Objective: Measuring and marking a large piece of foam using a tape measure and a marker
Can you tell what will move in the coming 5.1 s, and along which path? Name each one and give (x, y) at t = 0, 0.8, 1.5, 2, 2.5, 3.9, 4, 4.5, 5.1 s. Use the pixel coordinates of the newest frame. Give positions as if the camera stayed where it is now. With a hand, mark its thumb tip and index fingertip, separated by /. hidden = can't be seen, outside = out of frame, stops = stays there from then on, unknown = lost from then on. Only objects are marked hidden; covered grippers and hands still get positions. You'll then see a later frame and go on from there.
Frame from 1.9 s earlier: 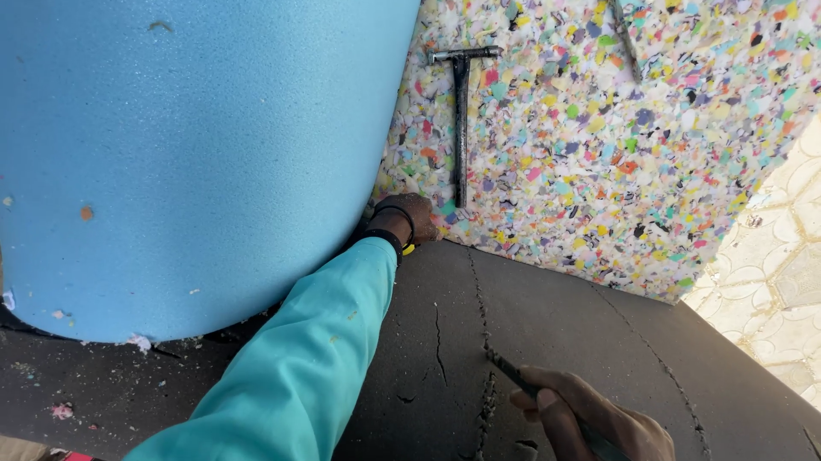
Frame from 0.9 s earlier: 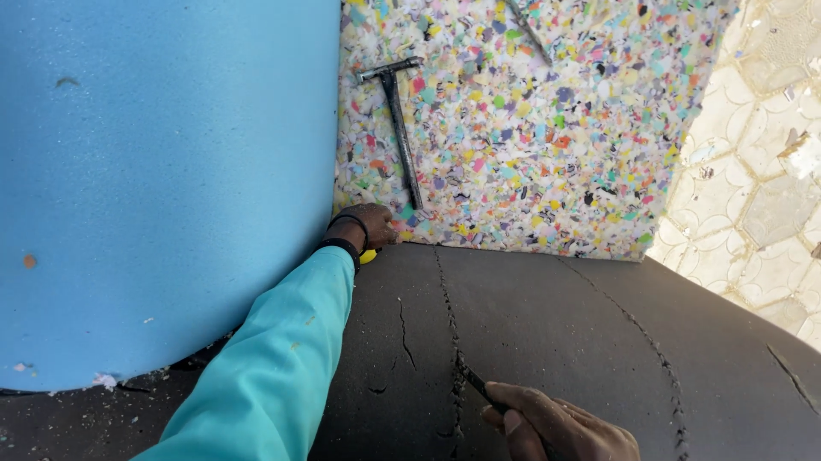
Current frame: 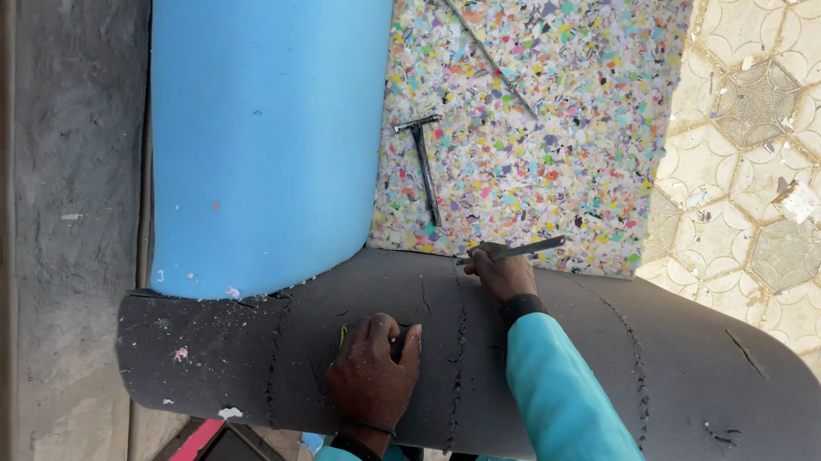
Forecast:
thin dark hacksaw blade: (511, 251) (491, 237) (506, 238) (510, 245) (533, 262) outside outside outside outside
yellow tape measure: (395, 341) (398, 341) (398, 339) (398, 340) (401, 340) (368, 459) outside outside outside
left hand: (417, 329)/(398, 339) (413, 328)/(398, 333) (414, 329)/(397, 333) (416, 331)/(398, 333) (417, 328)/(400, 331) (390, 363)/(379, 371) (380, 409)/(371, 412) outside outside
right hand: (476, 250)/(467, 267) (466, 241)/(463, 257) (471, 246)/(468, 256) (475, 253)/(471, 262) (489, 264)/(477, 270) outside outside outside outside

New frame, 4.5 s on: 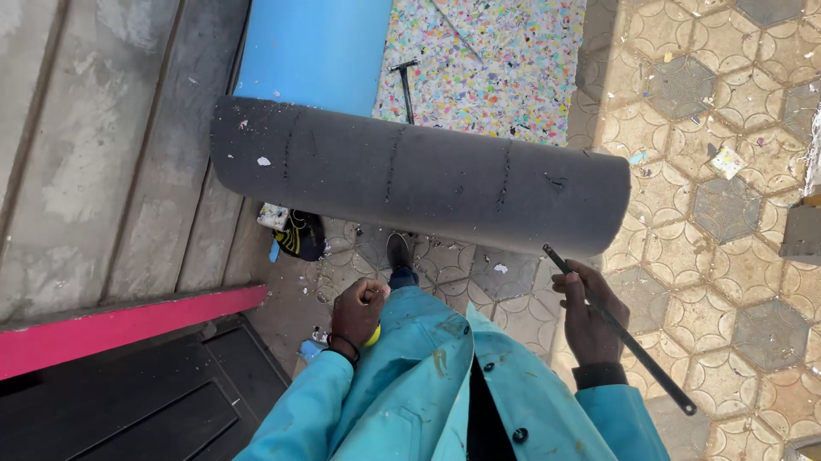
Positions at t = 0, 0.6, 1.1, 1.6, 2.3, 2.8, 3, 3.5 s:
thin dark hacksaw blade: (612, 323) (538, 256) (549, 154) (550, 156) (527, 305) (458, 331) (487, 337) (482, 351)
yellow tape measure: (372, 334) (299, 313) (291, 342) (324, 360) (310, 329) (263, 365) (260, 370) (303, 361)
left hand: (384, 291)/(382, 290) (310, 272)/(307, 271) (295, 293)/(293, 304) (324, 310)/(325, 320) (320, 290)/(319, 287) (265, 322)/(271, 321) (266, 325)/(271, 323) (333, 325)/(330, 327)
right hand: (572, 273)/(566, 267) (524, 226)/(525, 214) (537, 135)/(531, 132) (531, 142)/(524, 144) (508, 283)/(505, 272) (463, 317)/(460, 285) (459, 316)/(454, 286) (481, 383)/(495, 371)

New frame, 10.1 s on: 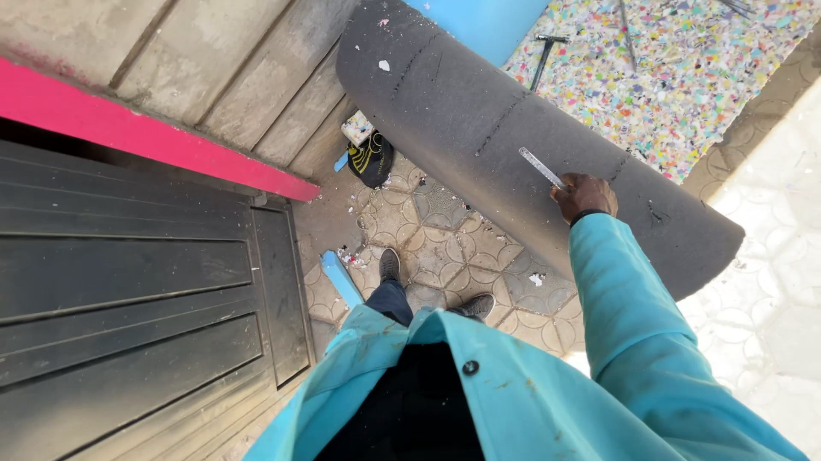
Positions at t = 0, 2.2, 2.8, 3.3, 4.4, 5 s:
thin dark hacksaw blade: (549, 175) (407, 346) (399, 368) hidden hidden (527, 248)
yellow tape measure: hidden (457, 127) hidden hidden hidden (526, 209)
left hand: (257, 440)/(251, 454) (353, 319)/(348, 317) (374, 360)/(374, 351) (399, 329)/(398, 331) unknown
right hand: (558, 193)/(564, 180) (395, 351)/(408, 359) (388, 373)/(386, 376) (427, 343)/(431, 343) (512, 225)/(514, 226) (515, 234)/(531, 222)

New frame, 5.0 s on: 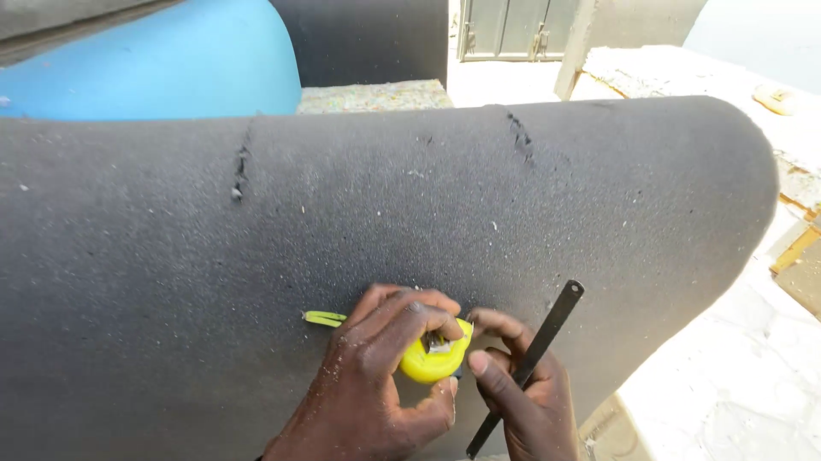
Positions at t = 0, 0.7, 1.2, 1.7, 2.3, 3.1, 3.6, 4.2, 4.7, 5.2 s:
thin dark hacksaw blade: (526, 368) (641, 362) (820, 249) outside (562, 304) (565, 305) (605, 409) outside (686, 389) (693, 384)
yellow tape measure: (434, 352) (385, 338) (360, 246) (377, 251) (396, 252) (393, 248) (334, 265) (335, 386) (345, 387) (362, 387)
left hand: (439, 383)/(450, 342) (460, 333)/(458, 308) (446, 235)/(445, 221) (456, 238)/(446, 224) (456, 234)/(448, 230) (458, 231)/(443, 230) (422, 264)/(406, 262) (421, 368)/(418, 371) (426, 371)/(424, 368) (434, 365)/(434, 373)
right hand: (475, 359)/(475, 317) (576, 343)/(589, 332) (787, 209)/(779, 204) outside (559, 324)/(561, 339) (565, 322)/(576, 344) (596, 400)/(599, 415) (678, 424)/(677, 408) (669, 343)/(674, 341) (675, 341)/(681, 336)

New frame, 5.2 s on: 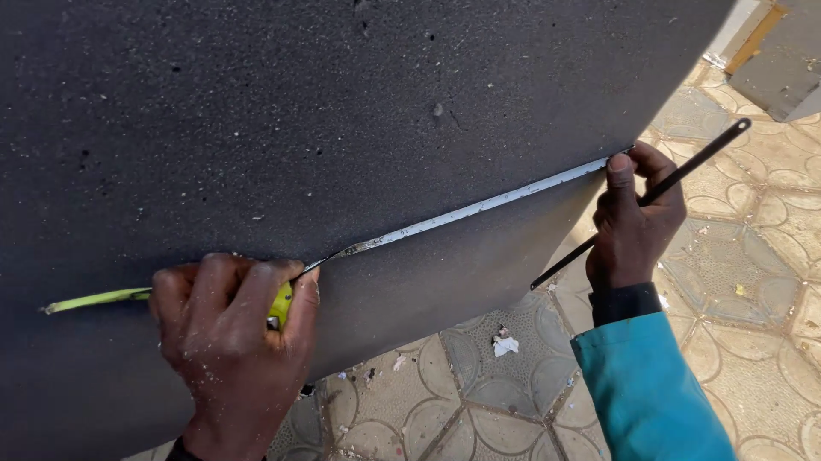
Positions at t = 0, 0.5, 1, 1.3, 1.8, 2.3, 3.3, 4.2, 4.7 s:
thin dark hacksaw blade: (641, 205) (621, 200) (694, 245) (651, 206) (621, 218) (555, 242) (424, 327) (547, 383) (527, 343)
yellow tape measure: (276, 306) (277, 314) (272, 318) (270, 312) (285, 309) (279, 309) (274, 308) (378, 391) (376, 377)
left hand: (301, 265)/(297, 275) (299, 266)/(292, 287) (299, 267)/(292, 285) (287, 258)/(284, 277) (317, 259)/(299, 280) (310, 259)/(298, 276) (308, 256)/(290, 275) (397, 378)/(385, 378) (389, 364)/(382, 365)
right hand: (618, 156)/(626, 149) (671, 238)/(656, 197) (675, 228)/(686, 216) (607, 198)/(655, 163) (589, 176)/(638, 153) (576, 284)/(551, 248) (416, 295)/(423, 312) (571, 334)/(569, 339) (544, 306)/(545, 312)

